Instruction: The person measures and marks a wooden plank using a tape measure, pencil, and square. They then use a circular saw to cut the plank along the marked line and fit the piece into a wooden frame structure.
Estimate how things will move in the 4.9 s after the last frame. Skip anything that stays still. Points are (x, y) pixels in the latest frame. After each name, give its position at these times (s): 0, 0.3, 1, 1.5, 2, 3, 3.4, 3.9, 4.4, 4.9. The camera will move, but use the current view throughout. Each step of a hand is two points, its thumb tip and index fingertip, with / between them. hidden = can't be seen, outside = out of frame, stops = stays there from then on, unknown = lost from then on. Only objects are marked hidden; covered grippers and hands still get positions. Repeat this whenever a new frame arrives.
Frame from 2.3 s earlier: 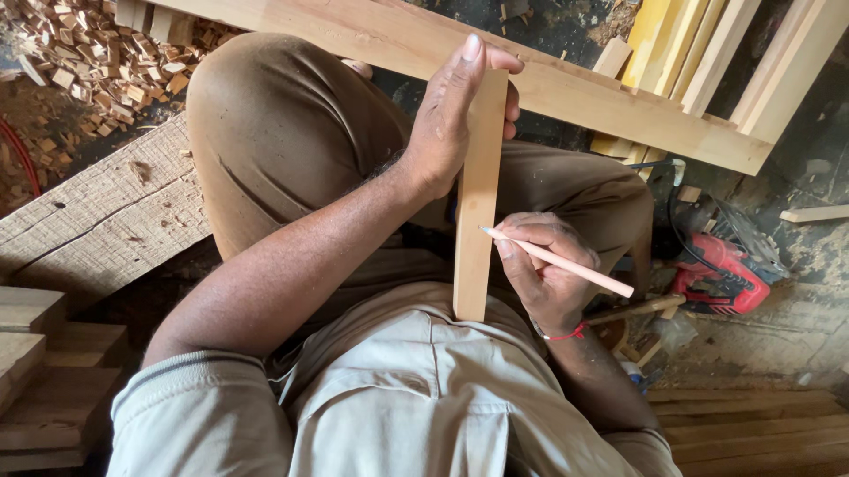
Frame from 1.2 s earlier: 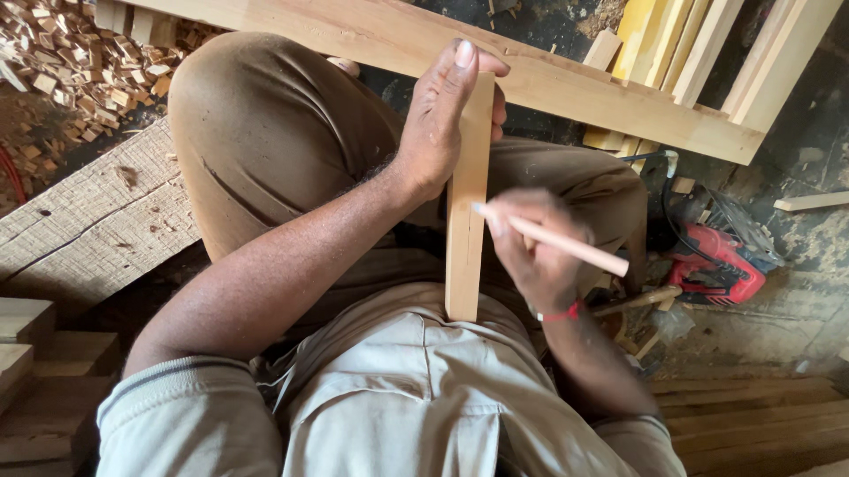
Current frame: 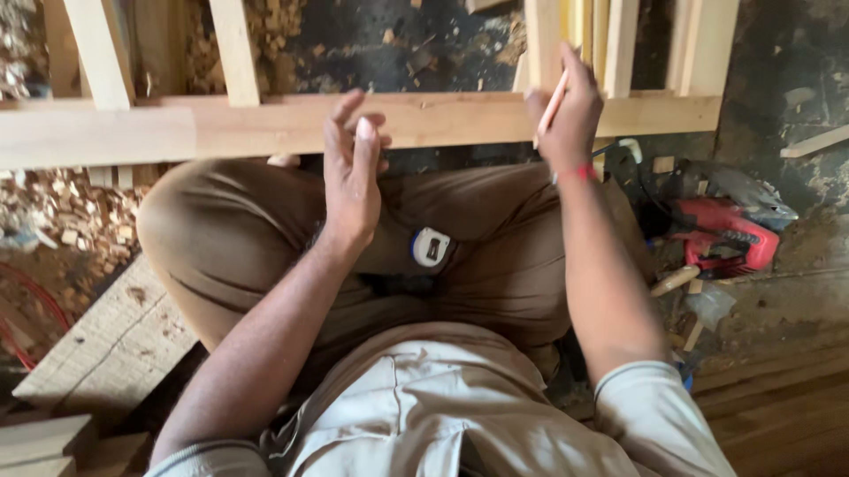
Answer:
pale pink pencil: (554, 99) (558, 68) (555, 61) (548, 60) (550, 56) (470, 178) (425, 241) (490, 260) (544, 262) (499, 265)
blue and white tape measure: (430, 248) (430, 248) (430, 248) (430, 248) (430, 248) (430, 248) (410, 247) (465, 260) (501, 254) (445, 277)
short pale wooden slat: (543, 29) outside outside outside outside (522, 14) stops
short pale wooden slat: (231, 29) (231, 29) (231, 29) (231, 29) (231, 29) (228, 5) outside (354, 94) (386, 129) (392, 118)
left hand: (364, 124)/(356, 92) (381, 129)/(375, 106) (389, 136)/(382, 117) (395, 137)/(389, 118) (395, 134)/(390, 116) outside (237, 7)/outside (351, 73)/(371, 80) (387, 99)/(425, 59) (479, 311)/(455, 228)
right hand: (534, 86)/(568, 41) (549, 61)/(574, 24) (544, 52)/(570, 15) (535, 56)/(562, 17) (520, 53)/(550, 17) (476, 147)/(462, 134) (397, 270)/(400, 222) (449, 283)/(468, 235) (500, 287)/(510, 235) (459, 278)/(467, 256)

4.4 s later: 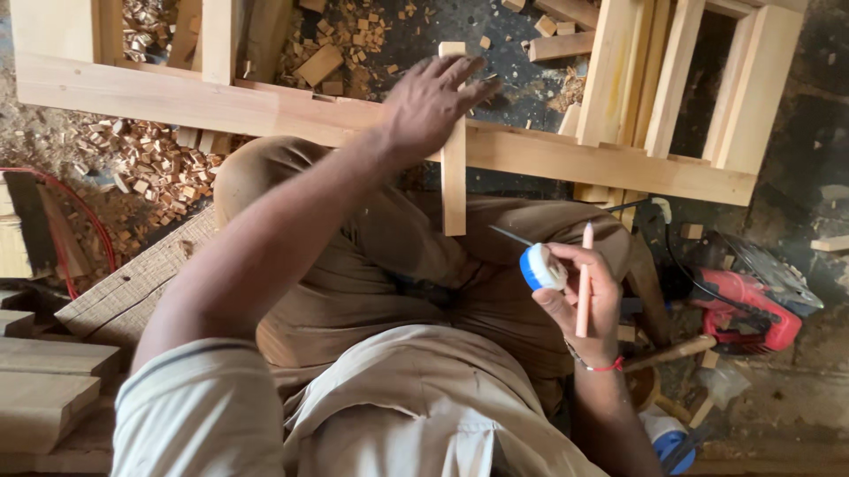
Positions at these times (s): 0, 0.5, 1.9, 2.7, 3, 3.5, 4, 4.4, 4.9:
pale pink pencil: (585, 280) (539, 279) (567, 150) (547, 146) (543, 145) (523, 154) (515, 155) stops
blue and white tape measure: (543, 268) (486, 280) (377, 141) stops
left hand: (460, 113)/(501, 83) (517, 312)/(504, 235) (429, 131)/(436, 129) (435, 136)/(436, 129) stops
right hand: (539, 295)/(555, 251) (498, 285)/(510, 265) (555, 136)/(542, 130) (522, 134)/(516, 135) (520, 134)/(513, 135) (494, 146)/(494, 144) (486, 146)/(487, 144) stops

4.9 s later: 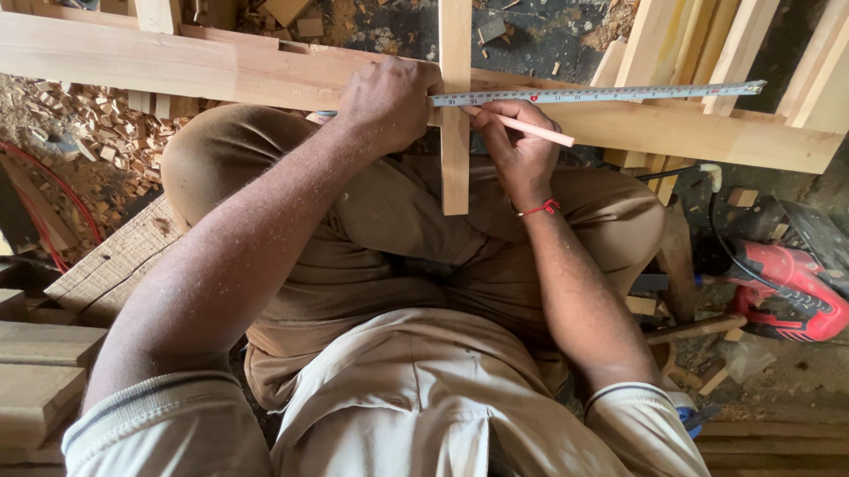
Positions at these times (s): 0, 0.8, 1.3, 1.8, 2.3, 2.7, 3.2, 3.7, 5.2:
pale pink pencil: (517, 125) (478, 169) (584, 242) (488, 329) (548, 326) (518, 318) (516, 319) (512, 321) (515, 328)
blue and white tape measure: (348, 114) (380, 107) (476, 281) (473, 257) stops
short pale wooden slat: (455, 95) (453, 107) (592, 153) (429, 255) (439, 235) (435, 243) stops
left hand: (424, 103)/(427, 94) (411, 27)/(409, 42) (491, 223)/(503, 203) (400, 112)/(459, 89) (411, 115)/(463, 101) (408, 118)/(469, 111) (410, 120)/(470, 112) (410, 121)/(467, 113) (406, 121)/(460, 112)
right hand: (484, 112)/(485, 112) (441, 185)/(474, 145) (534, 229)/(586, 216) (448, 331)/(474, 302) (505, 308)/(506, 292) (473, 291)/(477, 286) (472, 290)/(475, 285) (468, 290)/(473, 288) (470, 308)/(473, 301)

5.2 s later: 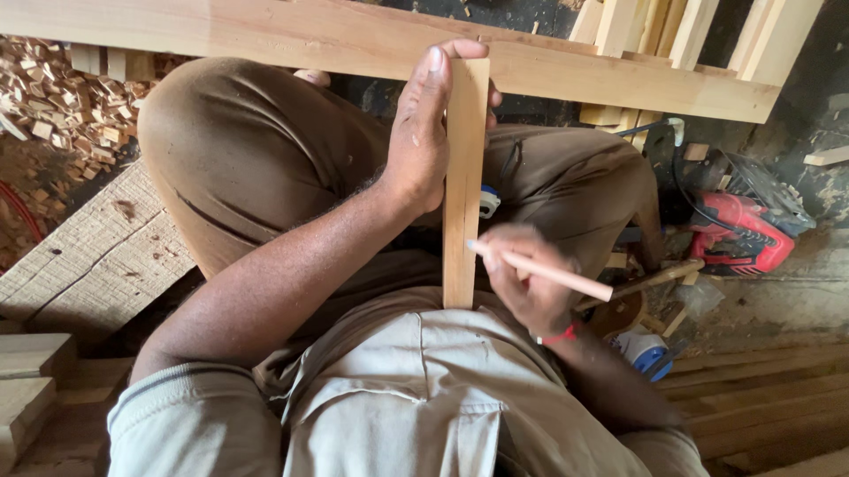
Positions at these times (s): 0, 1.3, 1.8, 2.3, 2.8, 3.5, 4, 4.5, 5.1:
pale pink pencil: (539, 268) (730, 93) (531, 92) stops
short pale wooden slat: (464, 183) outside outside outside outside outside outside outside outside
left hand: (437, 56)/(483, 53) (466, 45)/outside outside outside outside outside outside outside outside
right hand: (492, 254)/(495, 246) (729, 62)/(725, 38) (515, 63)/(524, 43) (512, 65)/(520, 46) (514, 66)/(523, 45) (505, 64)/(514, 46) stops

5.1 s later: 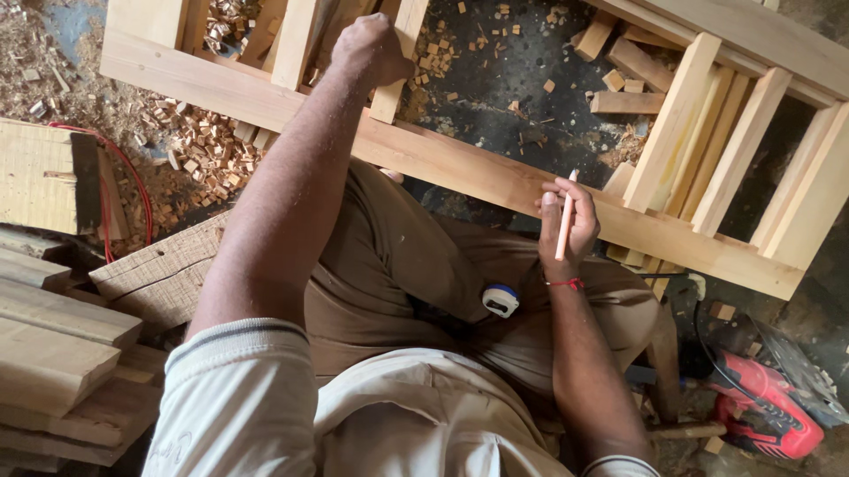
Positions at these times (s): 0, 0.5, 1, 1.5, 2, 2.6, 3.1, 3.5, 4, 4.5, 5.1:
pale pink pencil: (566, 215) (564, 213) (564, 207) (556, 204) (538, 197) (532, 202) (520, 193) (536, 259) (500, 317) (554, 246) (687, 189)
blue and white tape measure: (500, 301) (500, 301) (500, 301) (500, 301) (500, 301) (500, 301) (500, 301) (500, 301) (503, 267) (507, 218) (669, 151)
short pale wooden slat: (406, 29) (405, 32) (406, 30) (406, 28) (406, 34) (408, 20) (410, 6) (400, 26) (400, 26) (400, 26) (411, 44)
left hand: (407, 69)/(381, 41) (396, 50)/(385, 18) (401, 52)/(385, 21) (418, 37)/(399, 21) (417, 37)/(397, 26) (475, 8)/outside (495, 39)/(494, 6) unknown
right hand: (547, 195)/(558, 180) (545, 193)/(556, 179) (547, 190)/(557, 175) (543, 181)/(550, 170) (519, 178)/(530, 164) (511, 188)/(529, 169) (503, 189)/(526, 170) (523, 238)/(516, 234) (490, 326)/(490, 306) (523, 233)/(548, 209) (679, 161)/(683, 145)

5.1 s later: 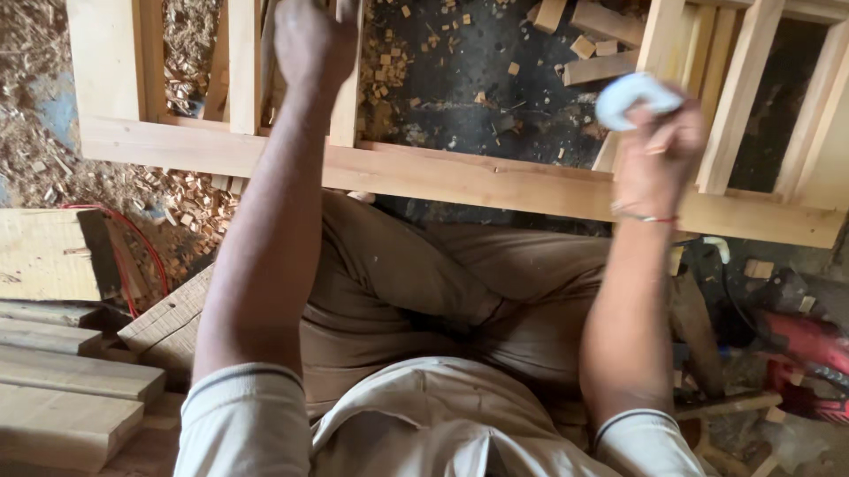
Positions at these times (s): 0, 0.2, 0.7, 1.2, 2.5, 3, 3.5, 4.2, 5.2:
pale pink pencil: (659, 139) (690, 137) (693, 135) (539, 150) (631, 104) (666, 107) (667, 108) (669, 109) (697, 107)
blue and white tape measure: (634, 102) (677, 104) (673, 109) (508, 135) (254, 40) (253, 41) (255, 43) hidden hidden
left hand: (367, 16)/(341, 20) (339, 5)/(296, 2) (348, 7)/outside (515, 192)/(533, 95) (270, 57)/(261, 57) (268, 54)/(265, 56) (269, 57)/(255, 53) (267, 61)/(257, 59) (201, 86)/(198, 87)
right hand: (640, 112)/(649, 92) (688, 102)/(702, 95) (684, 108)/(694, 103) (516, 138)/(526, 125) (593, 88)/(623, 67) (664, 75)/(664, 81) (657, 89)/(663, 109) (651, 87)/(665, 105) (687, 78)/(671, 79)

